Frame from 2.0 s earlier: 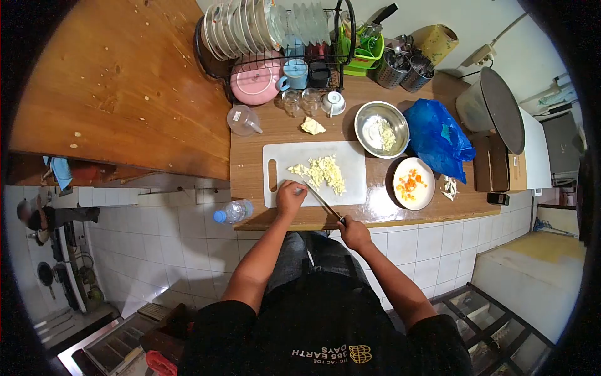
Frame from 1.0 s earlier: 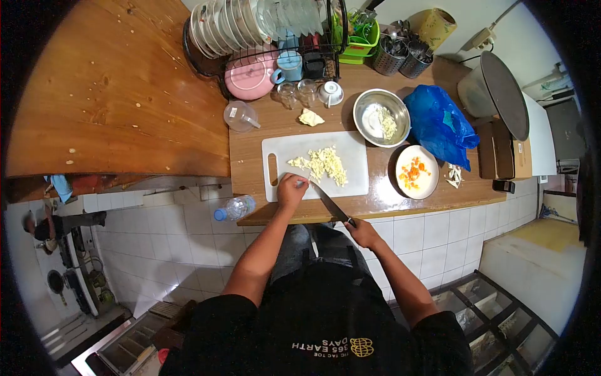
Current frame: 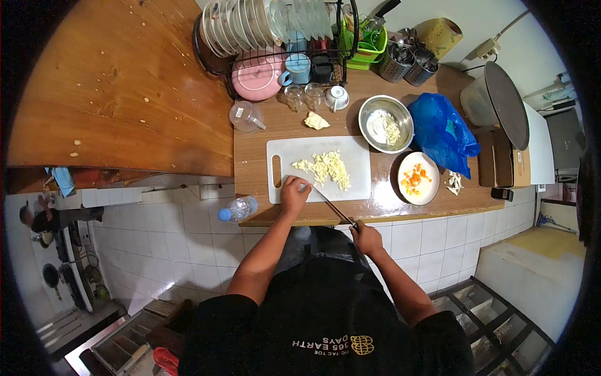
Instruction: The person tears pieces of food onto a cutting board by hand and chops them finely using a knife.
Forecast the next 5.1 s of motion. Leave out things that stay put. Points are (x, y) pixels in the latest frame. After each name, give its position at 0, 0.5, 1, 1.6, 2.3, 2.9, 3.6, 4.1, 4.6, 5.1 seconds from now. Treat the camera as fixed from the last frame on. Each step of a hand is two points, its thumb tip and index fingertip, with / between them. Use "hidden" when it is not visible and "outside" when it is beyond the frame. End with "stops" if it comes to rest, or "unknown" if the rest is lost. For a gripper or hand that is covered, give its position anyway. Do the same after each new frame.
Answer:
kitchen knife with black handle: (336, 209) (329, 205) (329, 206) (326, 196) (322, 192) (319, 191) (317, 195) (315, 192) (314, 192) (310, 187)
small clump of pale cabbage: hidden hidden hidden (298, 165) (300, 166) (299, 178) stops
left hand: (311, 184)/(307, 182) (307, 190)/(302, 178) (306, 188)/(304, 175) (308, 182)/(302, 165) (300, 168)/(297, 158) (300, 179)/(299, 173) stops
right hand: (350, 226)/(358, 225) (345, 221)/(351, 218) (344, 222)/(351, 220) (339, 216)/(348, 216) (334, 211)/(343, 213) (330, 211)/(338, 212) (325, 214)/(332, 217) (325, 212)/(332, 215) (323, 212)/(331, 215) (318, 204)/(325, 206)

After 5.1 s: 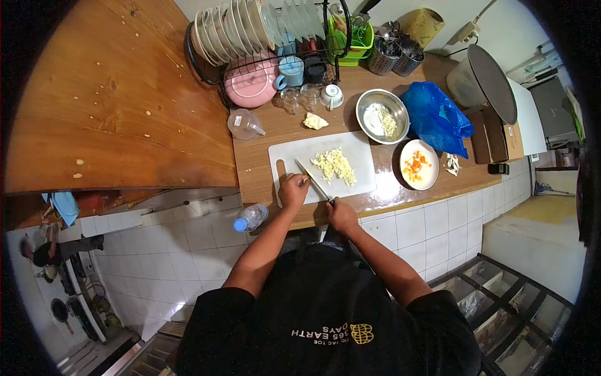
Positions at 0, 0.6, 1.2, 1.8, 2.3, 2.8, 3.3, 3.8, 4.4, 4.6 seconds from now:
kitchen knife with black handle: (317, 186) (325, 195) (322, 194) (318, 187) (321, 194) (319, 195) (322, 197) (332, 206) (336, 205) (336, 204)
left hand: (309, 178)/(306, 175) (307, 179)/(305, 175) (307, 178)/(304, 176) (307, 177)/(305, 176) (306, 178)/(303, 176) (305, 180)/(302, 177) (306, 178)/(303, 177) (306, 180)/(304, 176) (310, 180)/(317, 164) (312, 178)/(321, 165)
right hand: (328, 202)/(335, 203) (337, 213)/(344, 214) (333, 213)/(340, 215) (329, 205)/(336, 206) (332, 213)/(338, 213) (332, 213)/(338, 213) (335, 213)/(342, 214) (346, 226)/(352, 224) stops

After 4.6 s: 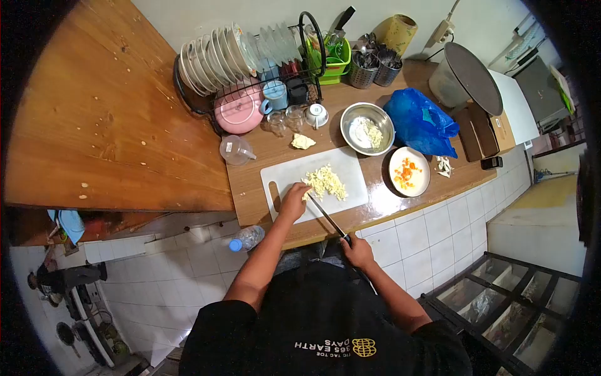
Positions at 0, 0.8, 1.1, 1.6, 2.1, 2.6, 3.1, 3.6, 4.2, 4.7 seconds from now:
kitchen knife with black handle: (330, 219) (329, 216) (328, 217) (327, 215) (327, 212) (323, 209) stops
left hand: (304, 196)/(311, 183) (304, 200)/(304, 188) (302, 201)/(303, 189) (300, 197)/(297, 189) (305, 198)/(300, 185) (300, 199)/(298, 188) stops
right hand: (341, 238)/(348, 236) (340, 233)/(348, 234) (340, 235)/(349, 236) (339, 233)/(347, 234) (338, 228)/(345, 229) stops

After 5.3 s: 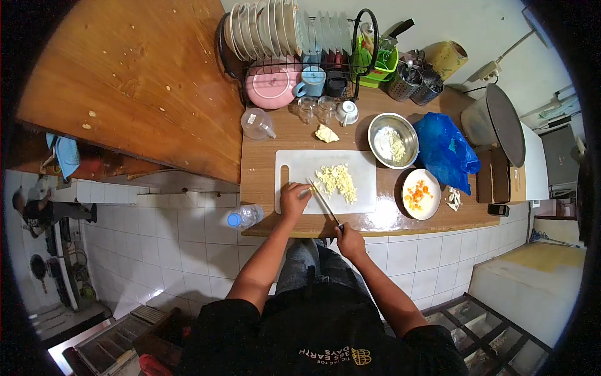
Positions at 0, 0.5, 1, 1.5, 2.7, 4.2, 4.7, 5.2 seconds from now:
left hand: (311, 191)/(310, 183) (311, 190)/(310, 184) (309, 188)/(308, 184) (310, 188)/(307, 185) (311, 189)/(308, 187) (311, 193)/(308, 183) (302, 193)/(297, 181) (303, 196)/(300, 184)

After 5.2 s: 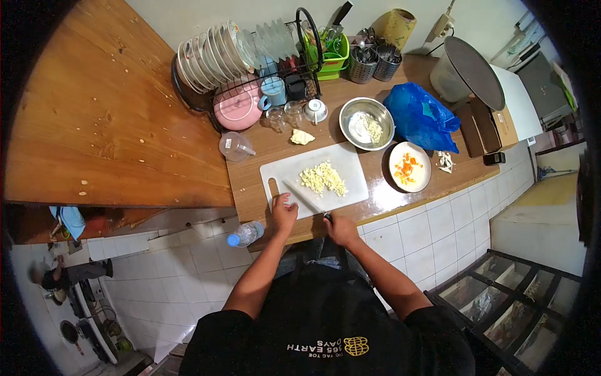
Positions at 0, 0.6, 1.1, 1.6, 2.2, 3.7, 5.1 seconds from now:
kitchen knife with black handle: (309, 202) (316, 208) (327, 200) (327, 193) (321, 185) (324, 184) (318, 186)
left hand: (295, 201)/(289, 191) (296, 204)/(291, 194) (298, 204)/(293, 194) (301, 207)/(296, 195) (318, 191)/(309, 171) (316, 192)/(303, 168) (307, 195)/(299, 178)
right hand: (326, 216)/(332, 216) (334, 224)/(341, 223) (346, 215)/(351, 214) (342, 209)/(349, 210) (331, 201)/(337, 204) (334, 201)/(340, 207) (326, 201)/(333, 208)

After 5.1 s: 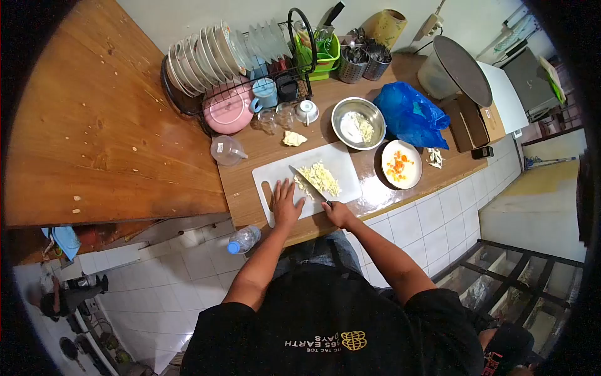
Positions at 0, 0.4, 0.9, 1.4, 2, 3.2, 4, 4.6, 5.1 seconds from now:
kitchen knife with black handle: (313, 187) (312, 184) (318, 182) (321, 187) (322, 184) (325, 178) stops
right hand: (322, 201)/(328, 208) (324, 198)/(333, 202) (329, 196)/(338, 201) (336, 202)/(342, 203) (333, 200)/(341, 203) (338, 191)/(346, 193) (338, 192)/(346, 193) (338, 193)/(346, 193) (335, 191)/(344, 198)

